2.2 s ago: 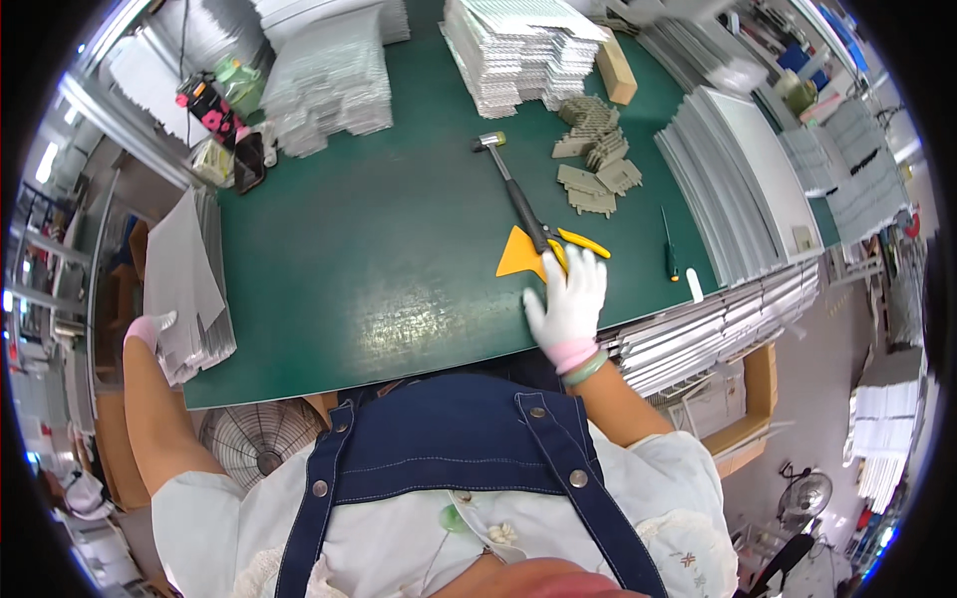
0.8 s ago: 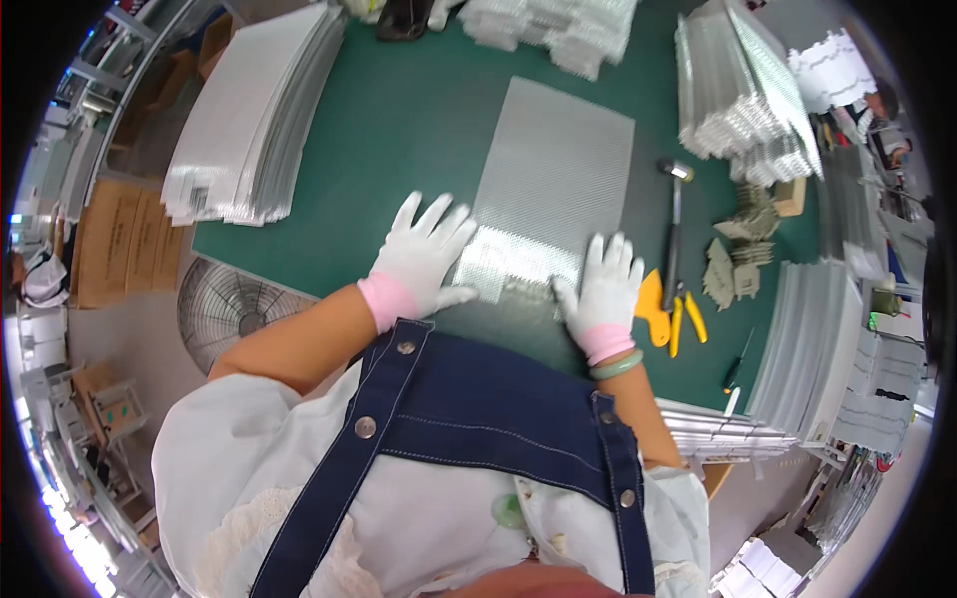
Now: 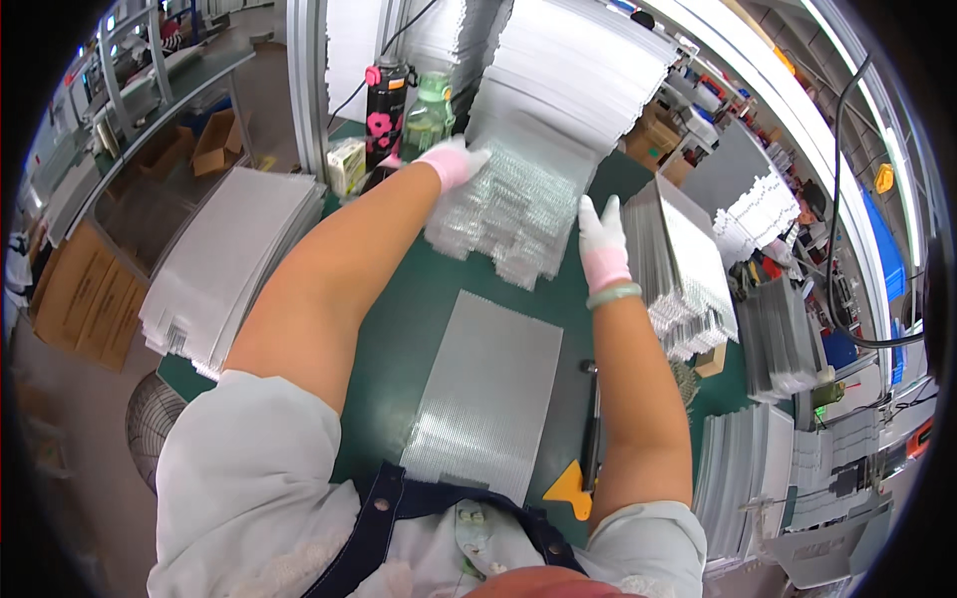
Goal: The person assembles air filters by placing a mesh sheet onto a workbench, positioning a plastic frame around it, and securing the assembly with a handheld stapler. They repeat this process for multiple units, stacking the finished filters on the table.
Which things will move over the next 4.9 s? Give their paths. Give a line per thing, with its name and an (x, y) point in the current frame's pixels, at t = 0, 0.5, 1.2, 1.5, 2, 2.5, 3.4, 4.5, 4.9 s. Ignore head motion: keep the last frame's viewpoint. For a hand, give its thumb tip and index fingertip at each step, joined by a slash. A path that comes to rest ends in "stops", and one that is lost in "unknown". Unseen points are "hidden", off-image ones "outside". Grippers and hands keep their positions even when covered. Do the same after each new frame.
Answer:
open silver mesh sheet: (516, 187) (640, 143) (502, 426) (498, 414) (485, 410) (488, 400) (486, 410) stops
open silver mesh sheet: (691, 254) (691, 254) hidden hidden hidden hidden (692, 240) (540, 234) (579, 365)
left hand: (489, 154)/(465, 148) (486, 81)/(464, 88) (426, 428)/(440, 416) (444, 441)/(423, 400) (435, 443)/(414, 395) (430, 445)/(440, 409) (434, 471)/(436, 416) (558, 450)/(574, 347) (489, 441)/(488, 398)
right hand: (581, 198)/(611, 197) (641, 161)/(655, 150) (544, 479)/(570, 462) (525, 470)/(563, 451) (503, 466)/(547, 451) (508, 466)/(547, 439) (707, 249)/(730, 259) (571, 425)/(590, 378) (613, 482)/(640, 439)

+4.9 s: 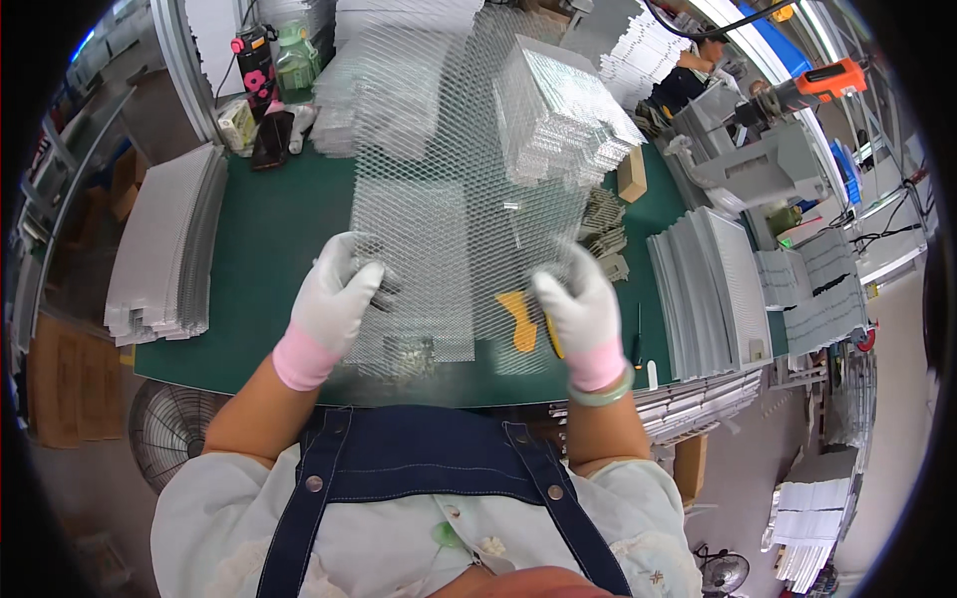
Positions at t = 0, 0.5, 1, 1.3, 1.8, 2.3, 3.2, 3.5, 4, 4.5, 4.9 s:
open silver mesh sheet: (471, 194) (421, 279) (410, 273) (411, 275) (408, 279) (409, 285) (410, 312) (409, 309) (410, 307) (398, 324) (396, 335)
gray-green plastic latch plate: (615, 268) (615, 268) (615, 268) (615, 268) (615, 268) (615, 268) (609, 268) (614, 260) (616, 298) (451, 432) (433, 427)
left hand: (382, 259)/(378, 230) (381, 295)/(340, 270) (371, 298)/(341, 283) (369, 295)/(346, 287) (367, 293)/(344, 295) (377, 301)/(335, 278) (383, 403)/(371, 385) (366, 397)/(382, 425) (362, 392)/(382, 410) (371, 389)/(394, 403) (379, 397)/(374, 377)
right hand: (532, 279)/(551, 238) (459, 294)/(500, 261) (449, 291)/(482, 270) (446, 291)/(484, 268) (444, 293)/(476, 295) (445, 315)/(482, 293) (606, 259)/(615, 260) (596, 262)/(613, 265) (625, 314)/(628, 316) (482, 426)/(479, 414) (450, 438)/(438, 428)

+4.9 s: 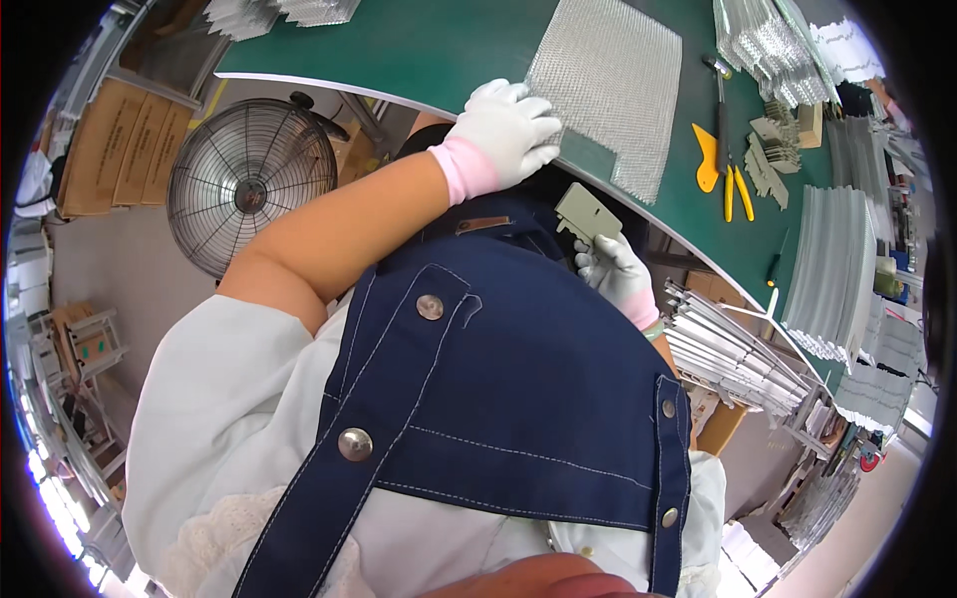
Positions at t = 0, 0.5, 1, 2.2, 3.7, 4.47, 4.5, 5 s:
open silver mesh sheet: (606, 90) (592, 89) (594, 90) (581, 104) (619, 74) (605, 95) stops
gray-green plastic latch plate: (588, 215) (634, 188) (633, 187) (555, 179) (568, 170) (589, 177) (591, 185) (591, 205)
left hand: (548, 150)/(551, 125) (518, 123)/(486, 115) (521, 119)/(479, 108) (538, 178)/(533, 188) (568, 136)/(599, 114) (598, 156)/(630, 128) (599, 158)/(630, 131) (602, 169)/(633, 150)
right hand: (600, 237)/(586, 225) (657, 192)/(646, 188) (654, 193)/(647, 190) (569, 193)/(556, 191) (572, 169)/(539, 186) (605, 184)/(571, 196) (607, 187)/(574, 198) (603, 207)/(575, 210)

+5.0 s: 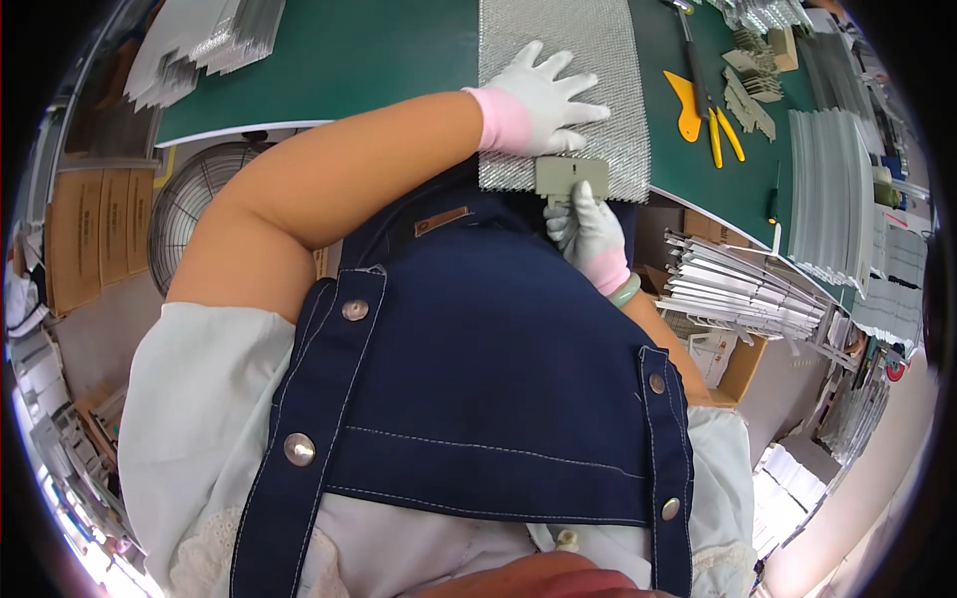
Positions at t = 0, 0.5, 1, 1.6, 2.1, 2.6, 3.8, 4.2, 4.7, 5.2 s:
gray-green plastic latch plate: (571, 178) (584, 167) (579, 194) (555, 152) stops
bendable aluminum frame strip: hidden hidden hidden (743, 302) (749, 319) (718, 222) (540, 229) (530, 240) (521, 245) (507, 236)
left hand: (576, 137)/(604, 109) (573, 132)/(600, 105) (575, 155)/(602, 127) (536, 161)/(594, 123) (614, 237)/(661, 192) (572, 57)/(621, 71) (472, 96)/(444, 80) (455, 148)/(459, 160) (453, 169)/(454, 171) (438, 158)/(451, 145)
right hand: (585, 178)/(556, 186) (598, 168)/(578, 169) (590, 198)/(575, 192) (688, 277)/(686, 292) (717, 281)/(692, 280) (762, 278)/(744, 263) (643, 159)/(659, 147) (616, 186)/(633, 168) (618, 193)/(604, 190) (607, 184)/(593, 178)

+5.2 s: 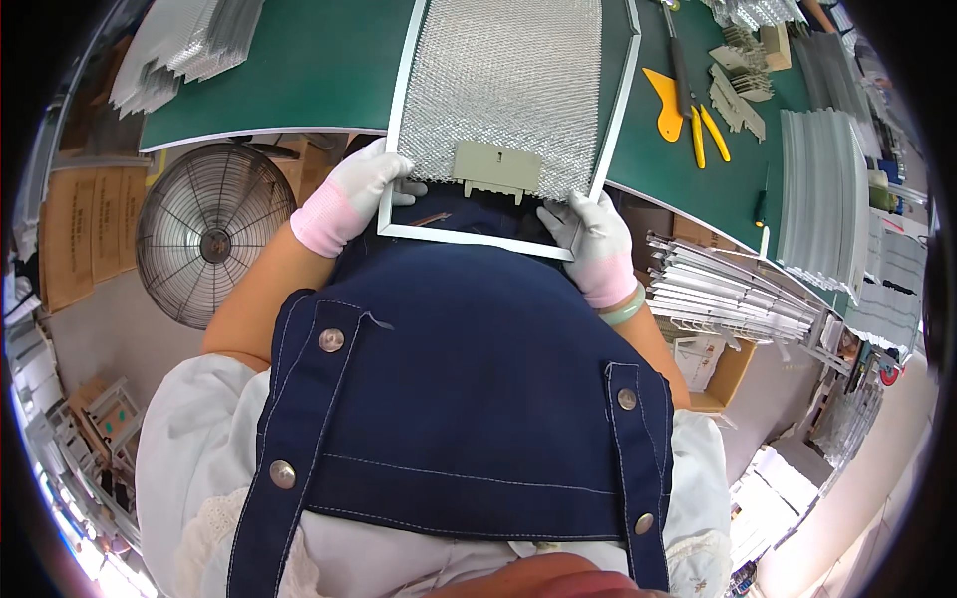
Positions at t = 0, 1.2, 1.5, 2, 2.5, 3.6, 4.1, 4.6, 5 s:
open silver mesh sheet: (505, 82) (517, 103) (517, 104) (514, 100) (510, 96) (521, 116) (528, 96) (562, 49) (548, 66)
gray-green plastic latch plate: (496, 167) (495, 188) (492, 186) (492, 180) (486, 184) (483, 218) (485, 224) (531, 220) (481, 242)
bendable aluminum frame strip: (476, 239) (491, 213) (484, 211) (487, 206) (485, 209) (475, 243) (475, 250) (532, 246) (483, 264)
left hand: (405, 161)/(422, 147) (423, 141)/(433, 143) (431, 148)/(450, 152) (430, 134)/(432, 129) (426, 144)/(438, 137) (426, 129)/(437, 130) (453, 48)/(442, 52) (467, 39)/(460, 38) outside
right hand: (580, 186)/(567, 179) (579, 180)/(568, 174) (568, 187)/(556, 182) (564, 174)/(554, 166) (569, 187)/(560, 185) (583, 201)/(563, 174) (584, 208)/(570, 167) (669, 158)/(655, 143) (622, 184)/(619, 147)

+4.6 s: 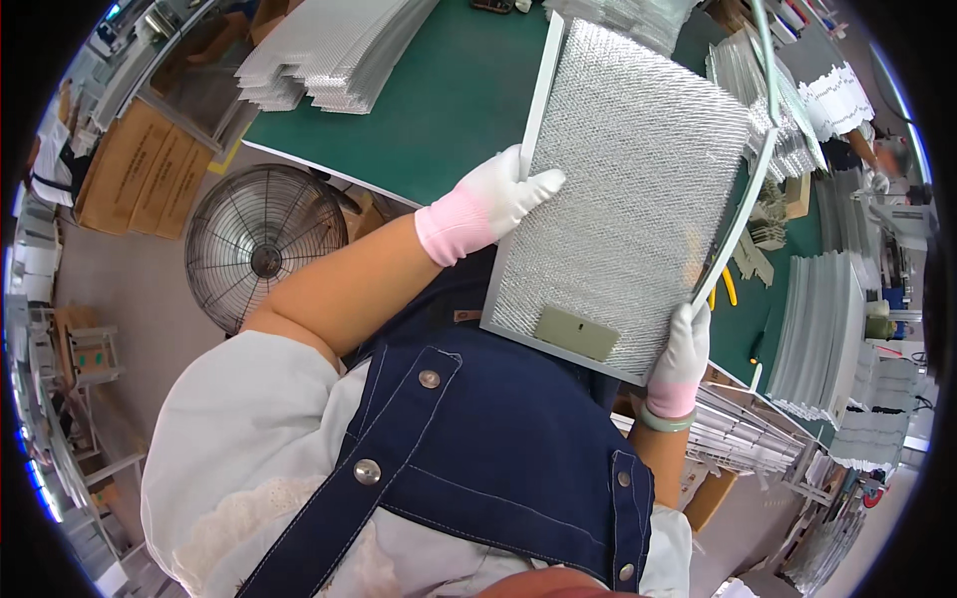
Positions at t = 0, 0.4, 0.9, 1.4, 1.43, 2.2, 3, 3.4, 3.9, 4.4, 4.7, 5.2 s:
open silver mesh sheet: (621, 194) (605, 206) (644, 194) (607, 289) (607, 287) (573, 306) (560, 294) (547, 308) (599, 282) (768, 140) (718, 139) (726, 170)
gray-green plastic latch plate: (576, 333) (541, 340) (612, 354) (674, 401) (677, 401) (686, 387) (671, 403) (661, 405) (661, 411) (621, 197) (602, 208) (606, 215)
bendable aluminum frame strip: (565, 354) (525, 359) (600, 377) (688, 414) (691, 412) (695, 408) (677, 422) (658, 432) (658, 434) (611, 205) (590, 217) (599, 221)
left hand: (562, 178)/(551, 170) (565, 114)/(576, 111) (570, 128)/(591, 123) (489, 349)/(505, 331) (538, 325)/(560, 300) (653, 264)/(648, 219) (607, 219)/(588, 191) (562, 188)/(545, 163) (490, 267)/(478, 209) (687, 70)/(669, 56) (627, 124)/(630, 105) (556, 192)/(559, 177)
right hand: (685, 301)/(676, 288) (645, 317)/(648, 287) (712, 303)/(709, 267) (704, 318)/(691, 293) (705, 318)/(691, 294) (692, 273)/(714, 286) (651, 247)/(673, 255) (641, 243)/(665, 255) (684, 258)/(684, 266) (764, 235)/(756, 225) (673, 232)/(675, 207) (639, 256)/(648, 229)

